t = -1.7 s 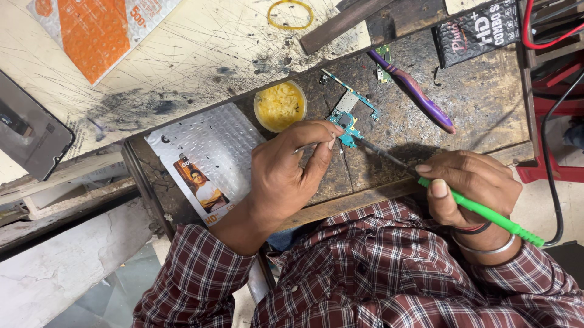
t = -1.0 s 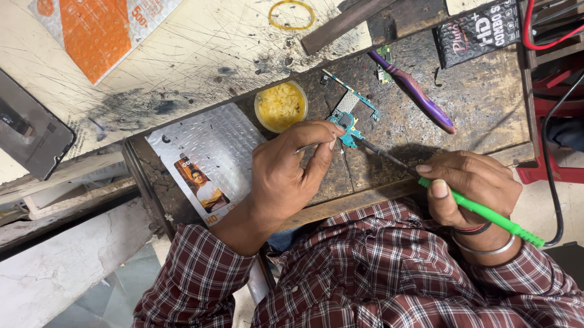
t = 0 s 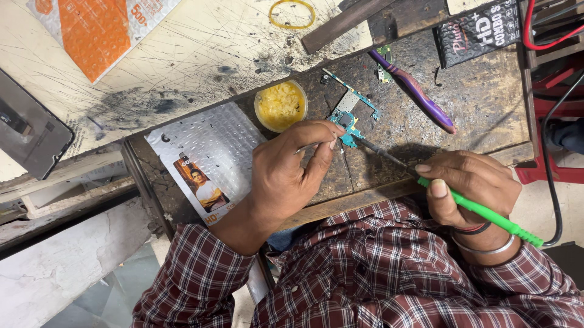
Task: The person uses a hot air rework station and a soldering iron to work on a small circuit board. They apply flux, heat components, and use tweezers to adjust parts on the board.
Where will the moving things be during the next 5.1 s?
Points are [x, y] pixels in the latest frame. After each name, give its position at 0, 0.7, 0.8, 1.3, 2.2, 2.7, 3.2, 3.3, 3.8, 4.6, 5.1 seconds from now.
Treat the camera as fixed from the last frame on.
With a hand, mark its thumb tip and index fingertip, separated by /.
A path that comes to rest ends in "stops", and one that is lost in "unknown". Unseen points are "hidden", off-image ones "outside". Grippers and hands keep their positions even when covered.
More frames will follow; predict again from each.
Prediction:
right hand: [432, 174]/[434, 170] [433, 174]/[434, 170] [431, 173]/[433, 170] [431, 174]/[430, 170] [433, 174]/[433, 171] [429, 173]/[430, 170] [431, 173]/[432, 169] [431, 173]/[432, 169] [431, 174]/[432, 171] [435, 173]/[435, 170] [445, 176]/[443, 173]

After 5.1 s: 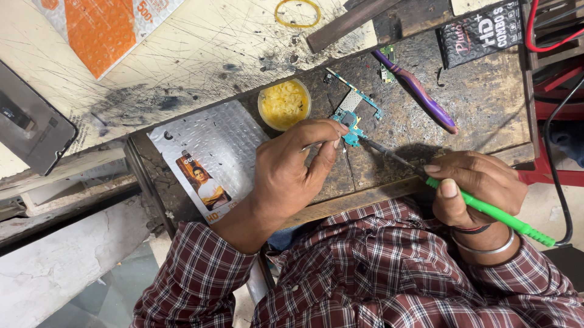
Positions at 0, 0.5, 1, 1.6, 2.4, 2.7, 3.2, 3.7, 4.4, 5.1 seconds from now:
green-handled soldering iron: [459, 195] [455, 196] [457, 195] [455, 195] [451, 194] [448, 192] [451, 193] [450, 191] [485, 190] [473, 149]
right hand: [445, 176]/[443, 172] [442, 175]/[439, 171] [443, 174]/[441, 170] [440, 174]/[439, 170] [436, 174]/[436, 170] [431, 173]/[431, 168] [434, 172]/[434, 169] [434, 172]/[435, 168] [479, 182]/[465, 168] [460, 161]/[460, 155]

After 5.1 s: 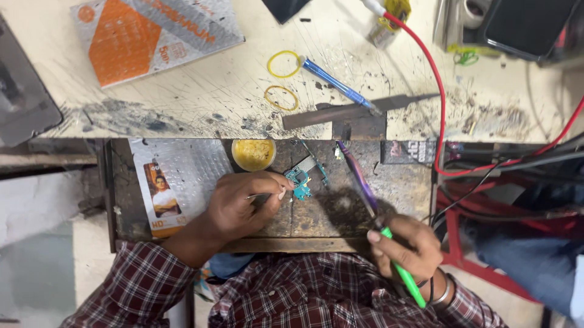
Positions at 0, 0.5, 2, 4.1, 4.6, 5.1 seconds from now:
green-handled soldering iron: [385, 231] [403, 237] [392, 232] [394, 215] [394, 217] [394, 221]
thin metal tweezers: [264, 194] [272, 188] [266, 168] hidden hidden hidden
left hand: [282, 192]/[275, 189] [288, 188]/[283, 181] [279, 172]/[275, 168] unknown
right hand: [374, 237]/[374, 234] [400, 231]/[399, 219] [383, 217]/[385, 207] [391, 212]/[395, 198] [389, 213]/[394, 199] [389, 218]/[394, 204]

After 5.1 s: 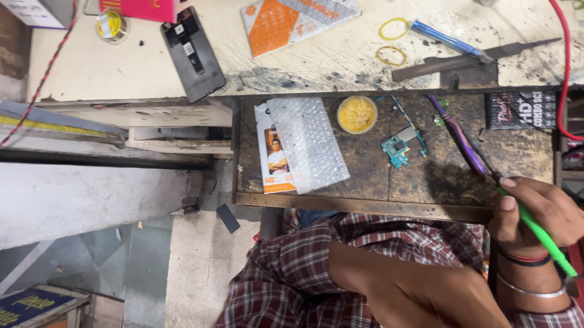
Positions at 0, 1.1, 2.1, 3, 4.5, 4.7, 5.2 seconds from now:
green-handled soldering iron: [512, 200] [505, 213] [469, 226] [465, 226] [463, 225] stops
thin metal tweezers: hidden [356, 168] [372, 154] stops
left hand: [449, 315]/outside [378, 169]/[387, 159] [389, 157]/[390, 154] stops
right hand: [506, 196]/[510, 183] [496, 198]/[500, 190] [458, 206]/[461, 206] [456, 207]/[460, 209] [453, 206]/[456, 207] [451, 206]/[455, 207] [451, 205]/[451, 206]

